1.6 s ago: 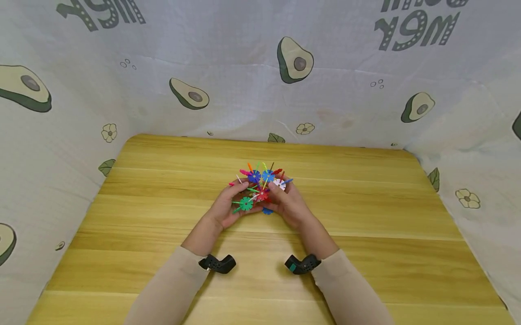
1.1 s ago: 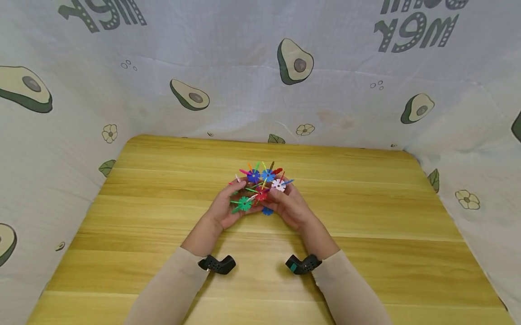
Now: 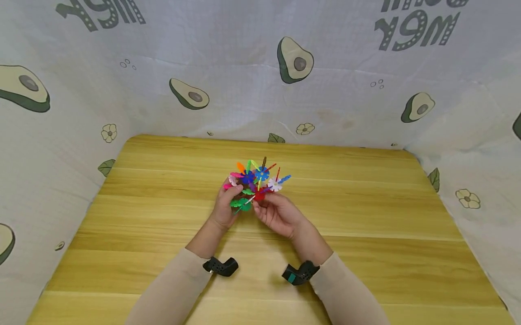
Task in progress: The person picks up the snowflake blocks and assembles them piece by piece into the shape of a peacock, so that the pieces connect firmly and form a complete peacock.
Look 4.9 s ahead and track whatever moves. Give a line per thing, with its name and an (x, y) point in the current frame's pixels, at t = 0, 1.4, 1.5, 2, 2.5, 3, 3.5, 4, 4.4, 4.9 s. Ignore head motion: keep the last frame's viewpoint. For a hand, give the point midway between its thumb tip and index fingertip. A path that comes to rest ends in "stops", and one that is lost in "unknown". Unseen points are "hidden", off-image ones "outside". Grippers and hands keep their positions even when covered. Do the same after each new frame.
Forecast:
large multicolored snowflake block assembly: (256, 184) (303, 174) stops
blue snowflake disc: (268, 210) (268, 210) (268, 210) (268, 210) (268, 210) (264, 209) (263, 205) (262, 199) stops
orange snowflake disc: hidden hidden hidden (241, 193) (240, 194) (241, 199) (249, 201) (251, 197) (251, 195) (254, 198)
left hand: (251, 183) (255, 180) (255, 179) (251, 181) (252, 188) (248, 198) (255, 198) (257, 195) (257, 194) (259, 198)
right hand: (267, 193) (327, 173) (328, 174) (325, 175) (302, 183) (274, 210) (271, 208) (269, 203) stops

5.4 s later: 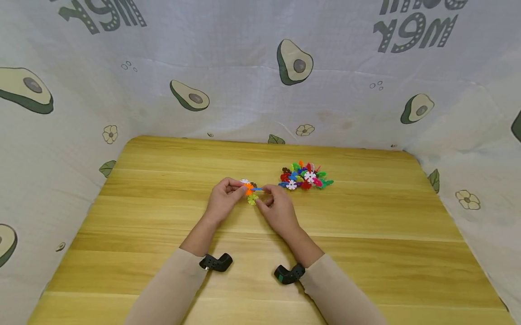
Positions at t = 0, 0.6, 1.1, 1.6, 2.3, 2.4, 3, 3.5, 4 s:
blue snowflake disc: (257, 190) (247, 181) (248, 181) (250, 181) (252, 183) (251, 182) (239, 181) (229, 181) (226, 180)
orange snowflake disc: (249, 190) (248, 190) (248, 190) (249, 191) (249, 193) (249, 192) (242, 184) (239, 181) (237, 179)
yellow snowflake disc: (252, 200) (258, 193) (257, 193) (257, 194) (257, 195) (256, 193) (246, 177) (239, 172) (236, 170)
brown snowflake disc: (253, 185) (253, 185) (253, 185) (253, 185) (253, 185) (253, 185) (249, 191) (244, 194) (248, 195)
left hand: (255, 189) (252, 188) (253, 190) (253, 190) (256, 193) (256, 192) (247, 180) (245, 181) (242, 180)
right hand: (267, 197) (268, 196) (265, 196) (265, 197) (265, 196) (266, 194) (259, 191) (255, 193) (256, 196)

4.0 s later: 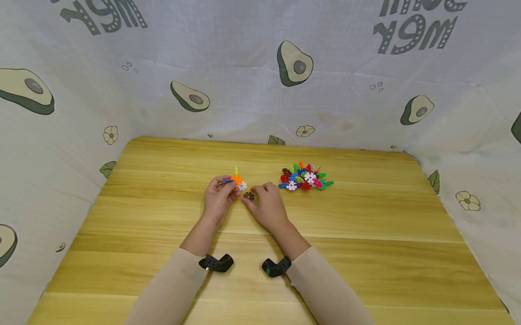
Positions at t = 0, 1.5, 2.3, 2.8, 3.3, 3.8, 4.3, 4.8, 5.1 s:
blue snowflake disc: (226, 181) (232, 184) (225, 180) (219, 182) (224, 186) (230, 189) (230, 188) (233, 189) (242, 199)
yellow snowflake disc: (236, 171) (241, 174) (231, 170) (223, 171) (225, 174) (230, 175) (235, 176) (239, 179) (237, 194)
brown snowflake disc: (248, 196) (250, 189) (242, 182) (236, 182) (240, 181) (244, 183) stops
white snowflake disc: (242, 186) (242, 186) (242, 186) (246, 196) (252, 190) (250, 184) stops
right hand: (256, 197) (258, 192) (253, 190) (251, 196) (261, 187) stops

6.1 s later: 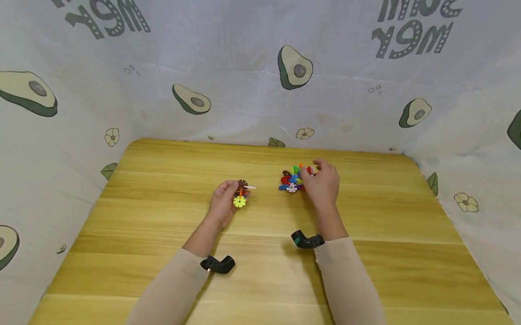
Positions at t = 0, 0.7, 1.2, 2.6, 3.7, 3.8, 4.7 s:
large multicolored snowflake block assembly: (300, 179) (298, 179) (297, 177) (273, 183) (271, 186) (269, 186) (265, 177)
orange snowflake disc: (241, 192) (241, 192) (241, 192) (245, 193) (251, 197) (250, 196) hidden
yellow snowflake disc: (239, 201) (239, 201) (239, 201) (244, 202) (252, 205) (251, 204) hidden
right hand: (319, 165) (318, 169) (318, 169) (294, 174) (290, 175) (288, 176) (278, 182)

